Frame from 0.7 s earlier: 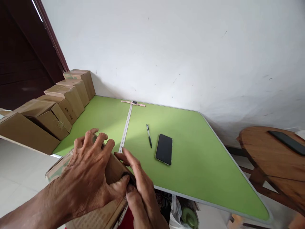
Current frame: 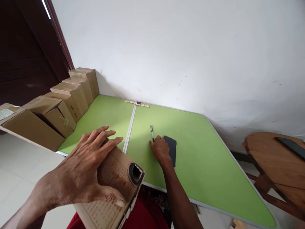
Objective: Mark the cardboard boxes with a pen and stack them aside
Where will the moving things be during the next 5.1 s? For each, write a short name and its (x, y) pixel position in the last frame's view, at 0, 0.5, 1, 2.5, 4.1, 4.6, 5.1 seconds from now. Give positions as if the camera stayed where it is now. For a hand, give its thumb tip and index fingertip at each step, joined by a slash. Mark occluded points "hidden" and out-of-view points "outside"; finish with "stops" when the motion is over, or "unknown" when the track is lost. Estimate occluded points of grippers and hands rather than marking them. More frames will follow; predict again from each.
smartphone in clear case: (172, 149) (172, 149) (172, 149) (172, 149) hidden hidden (204, 222)
cardboard box with green coconut print: (112, 188) (115, 183) (112, 197) (105, 183) (111, 203) (93, 223) (108, 218)
black and clear pen: (152, 134) (189, 141) (176, 189) (144, 138) stops
left hand: (119, 203)/(124, 141) (130, 176)/(111, 137) (122, 186)/(108, 148) (98, 190)/(100, 154) (118, 168)/(110, 157) (115, 182)/(109, 169) (113, 181)/(107, 171)
right hand: (148, 138)/(151, 138) (165, 138)/(163, 140) (143, 170)/(137, 167) (148, 141)/(153, 142) unknown

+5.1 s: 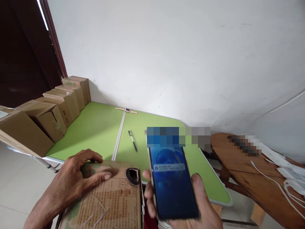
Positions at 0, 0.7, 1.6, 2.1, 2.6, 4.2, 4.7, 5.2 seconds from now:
smartphone in clear case: (171, 177) (149, 146) (149, 149) (149, 142) stops
cardboard box with green coconut print: (105, 200) (113, 183) (106, 180) (105, 179) (219, 131) (192, 111) hidden hidden
left hand: (109, 168)/(102, 164) (108, 171)/(102, 167) (77, 167)/(90, 157) unknown
right hand: (192, 171)/(154, 170) (155, 145)/(149, 146) (155, 150)/(154, 153) (124, 191)/(130, 159) unknown

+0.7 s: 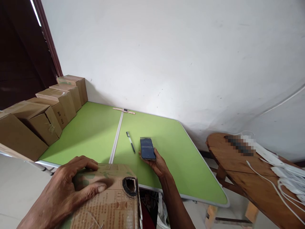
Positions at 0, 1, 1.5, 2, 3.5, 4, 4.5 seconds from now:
cardboard box with green coconut print: (106, 200) (99, 193) (99, 187) (219, 135) (190, 112) hidden hidden
left hand: (103, 178)/(98, 172) (70, 175)/(86, 162) unknown
right hand: (153, 147)/(147, 147) (153, 152)/(151, 154) (121, 196)/(128, 162) unknown

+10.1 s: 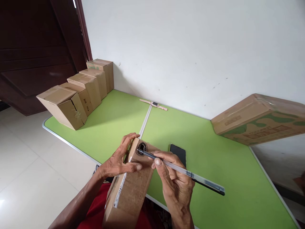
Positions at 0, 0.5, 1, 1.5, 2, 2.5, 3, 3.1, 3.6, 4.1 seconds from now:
smartphone in clear case: (178, 156) (178, 156) (178, 156) (180, 163) (191, 183) hidden hidden (154, 208) (190, 163) (184, 149)
plain cardboard box with white label: (131, 186) (130, 183) (127, 175) (129, 177) (129, 177) (119, 203) (116, 202) (120, 195) (125, 179) (127, 172)
black and clear pen: (183, 172) (210, 145) (158, 139) (163, 146) stops
left hand: (141, 168)/(141, 135) (137, 165)/(136, 136) (131, 159)/(130, 134) (131, 158)/(130, 134) (132, 157)/(132, 134) (132, 169)/(138, 138) (131, 166)/(134, 137) (131, 164)/(132, 135) (127, 156)/(127, 134) (126, 155)/(126, 134)
right hand: (157, 159)/(154, 156) (181, 137)/(174, 140) (153, 141)/(156, 143) (168, 166)/(182, 168) (180, 180)/(176, 173) (166, 172)/(137, 166) (161, 173)/(134, 169) (166, 175)/(137, 170) (193, 155)/(178, 154) (185, 146)/(181, 146)

